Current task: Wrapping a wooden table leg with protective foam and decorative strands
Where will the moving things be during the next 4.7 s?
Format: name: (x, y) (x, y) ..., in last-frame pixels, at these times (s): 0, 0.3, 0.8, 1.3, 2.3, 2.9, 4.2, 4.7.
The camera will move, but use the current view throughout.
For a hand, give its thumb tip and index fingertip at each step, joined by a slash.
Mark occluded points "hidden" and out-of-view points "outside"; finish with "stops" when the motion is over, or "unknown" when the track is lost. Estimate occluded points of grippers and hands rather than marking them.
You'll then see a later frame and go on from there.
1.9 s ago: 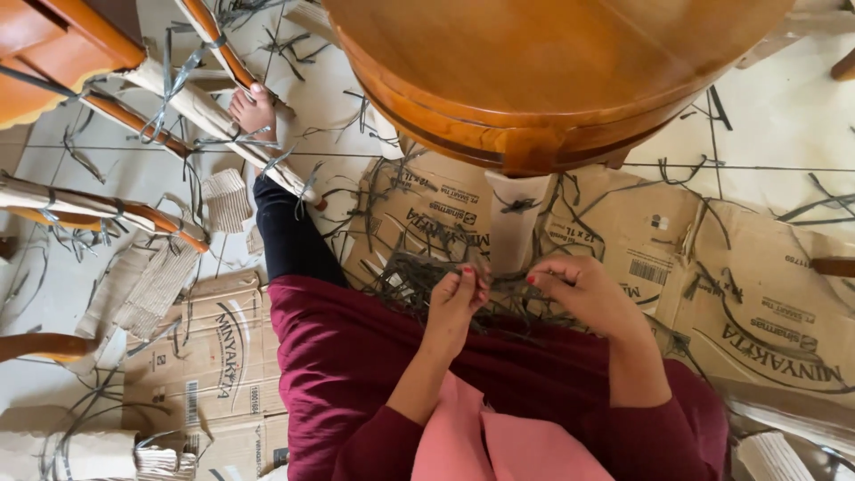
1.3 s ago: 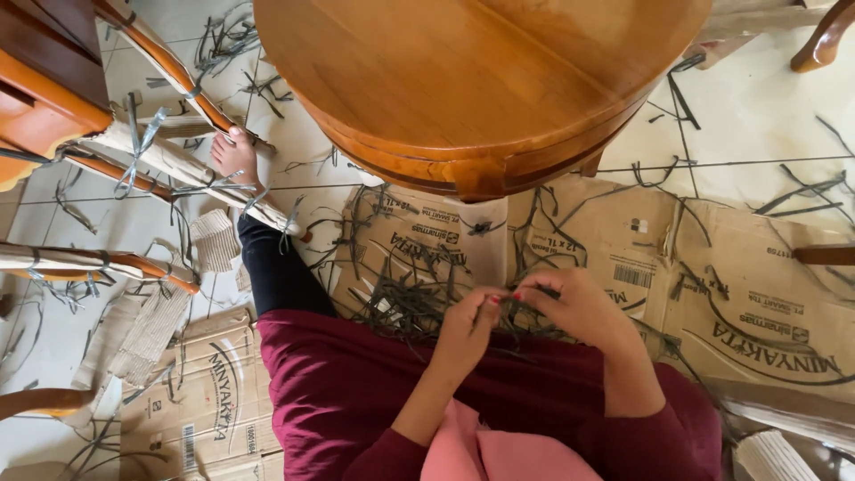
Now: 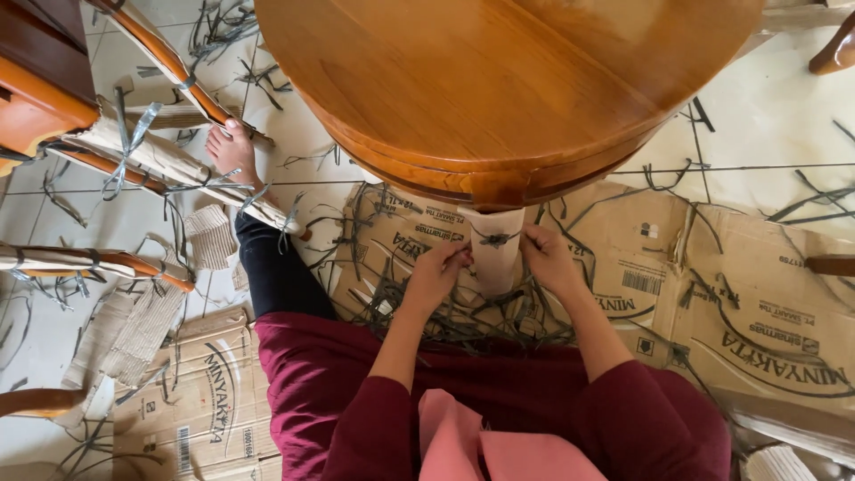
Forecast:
dark grey tying strand: (492, 297) (493, 298) (506, 295) (483, 290) (492, 277) (500, 288) (501, 262) (497, 268)
left hand: (465, 254)/(471, 246) (447, 286)/(450, 292) (509, 287)/(516, 276) (496, 283)/(506, 275) (468, 259)/(454, 247) (481, 281)/(488, 286) (450, 262)/(439, 265) (486, 272)/(479, 260)
right hand: (514, 231)/(499, 231) (525, 251)/(519, 251) (520, 308)/(524, 320) (509, 290)/(505, 285) (510, 284)/(501, 286) (517, 286)/(513, 285) (531, 255)/(527, 267) (526, 277)/(522, 286)

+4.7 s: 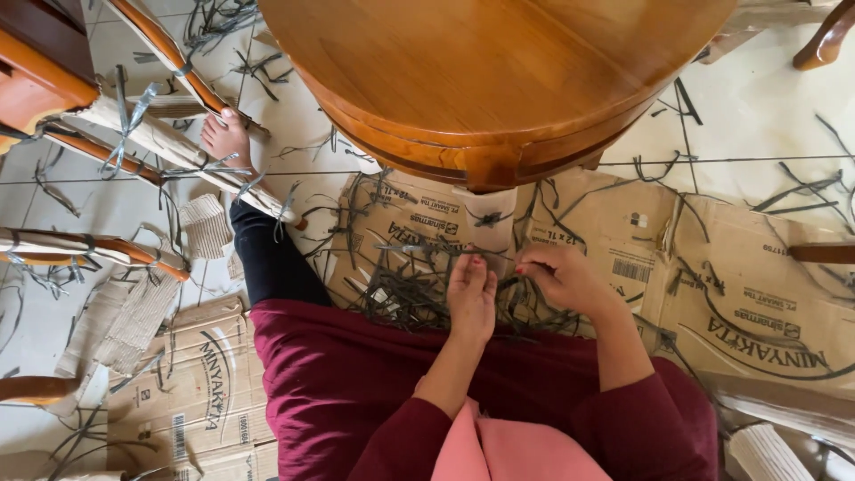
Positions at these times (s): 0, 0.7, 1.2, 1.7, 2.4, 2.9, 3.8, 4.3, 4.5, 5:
left hand: (482, 262)/(474, 250) (482, 253)/(497, 256) (484, 254)/(487, 261) (479, 261)/(484, 246) (482, 274)/(468, 246) (483, 269)/(468, 253) (446, 267)/(445, 261) (453, 366)/(464, 356) stops
right hand: (520, 264)/(515, 273) (494, 273)/(488, 277) (508, 258)/(498, 252) (503, 259)/(500, 256) (495, 258)/(493, 258) (496, 273)/(495, 264) (523, 268)/(526, 256) (452, 315)/(454, 310) (447, 305)/(446, 292) (415, 317)/(419, 315)

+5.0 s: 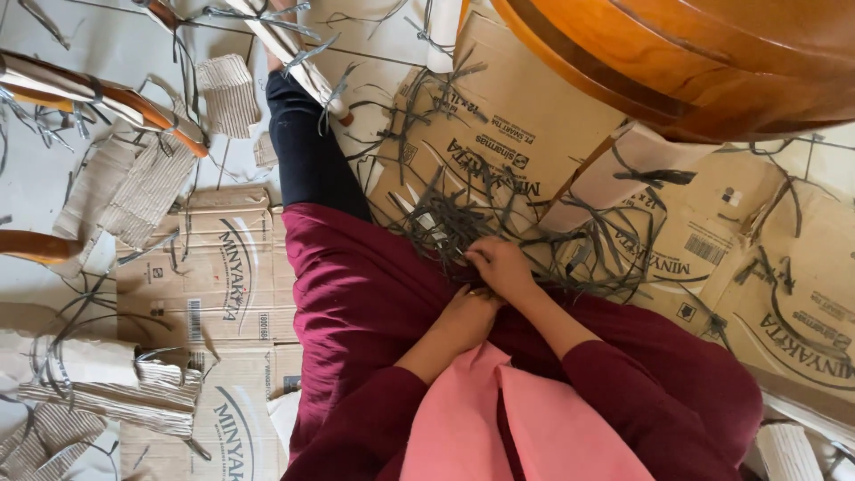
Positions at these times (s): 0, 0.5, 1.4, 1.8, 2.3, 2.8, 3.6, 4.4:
dark grey tying strand: (464, 254) (462, 253) (560, 270) (590, 278) (596, 235) (599, 282) (599, 176) (551, 208)
left hand: (494, 313)/(503, 302) (489, 321)/(497, 309) (544, 295)/(545, 252) (556, 273)/(562, 266) (559, 262)/(564, 248) (576, 274)/(577, 274) (531, 178)/(527, 146) (515, 219)/(518, 220)
right hand: (464, 252)/(467, 250) (457, 256)/(463, 246) (569, 269)/(561, 280) (605, 300)/(600, 317) (640, 231)/(629, 237) (624, 288)/(629, 286) (626, 180)/(620, 171) (585, 209)/(582, 203)

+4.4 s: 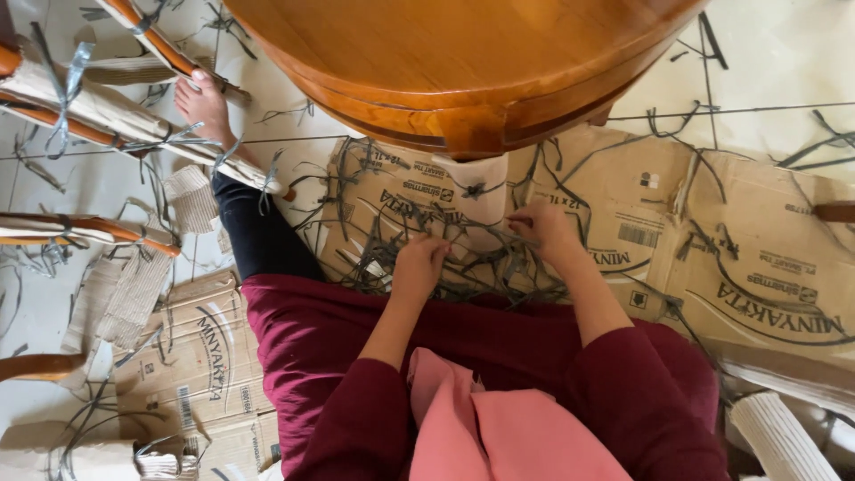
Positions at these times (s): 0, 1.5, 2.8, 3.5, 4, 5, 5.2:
dark grey tying strand: (478, 230) (495, 249) (500, 251) stops
left hand: (446, 247)/(450, 248) (479, 253)/(484, 247) (483, 257)/(486, 256) (464, 252)/(471, 255) (484, 250)/(483, 248) (494, 253)/(491, 248) (496, 255)/(493, 250)
right hand: (512, 223)/(508, 218) (498, 256)/(491, 254) (488, 259)/(483, 255) (523, 237)/(517, 241) (521, 240)/(517, 242) (501, 254)/(506, 256) (502, 250)/(507, 250)

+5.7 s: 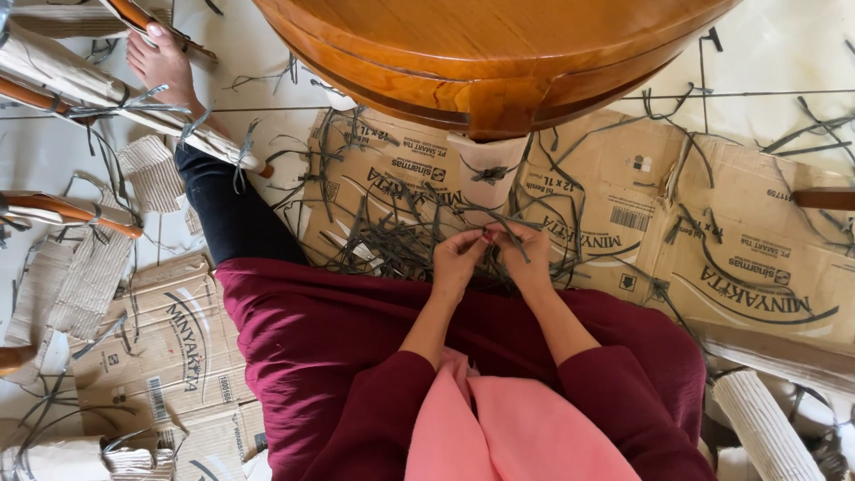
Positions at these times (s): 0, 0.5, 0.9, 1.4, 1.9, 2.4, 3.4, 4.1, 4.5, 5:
left hand: (489, 238)/(484, 232) (483, 241)/(481, 233) (480, 242)/(481, 232) (479, 246)/(484, 228) (483, 233)/(475, 227) (481, 233)/(473, 229) (483, 238)/(468, 231) (484, 236)/(464, 232) (485, 237)/(465, 229) (477, 237)/(457, 236)

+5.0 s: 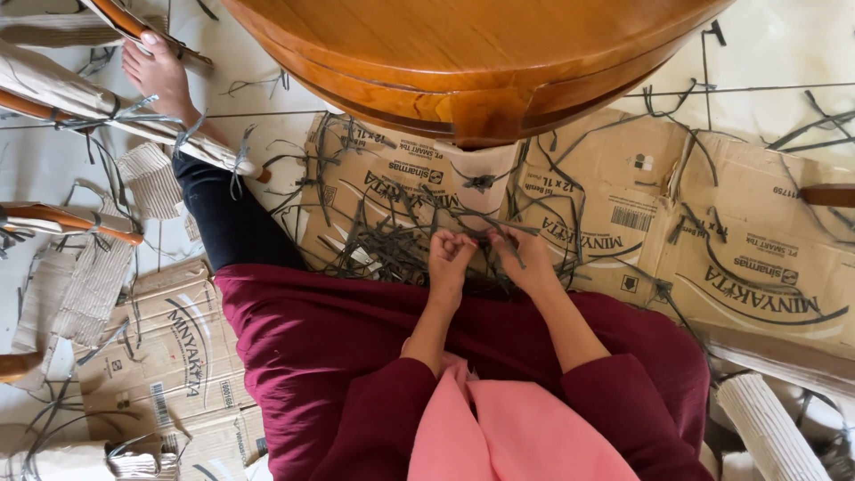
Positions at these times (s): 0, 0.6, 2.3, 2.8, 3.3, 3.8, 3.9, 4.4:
dark grey tying strand: hidden hidden hidden hidden hidden (368, 247) (365, 246) (426, 269)
right hand: (494, 234)/(494, 233) (487, 244)/(489, 242) (425, 262)/(427, 252) (444, 241)/(442, 245) (437, 264)/(442, 259) (365, 255)/(371, 244) (363, 252)/(369, 247) (427, 251)/(419, 262)

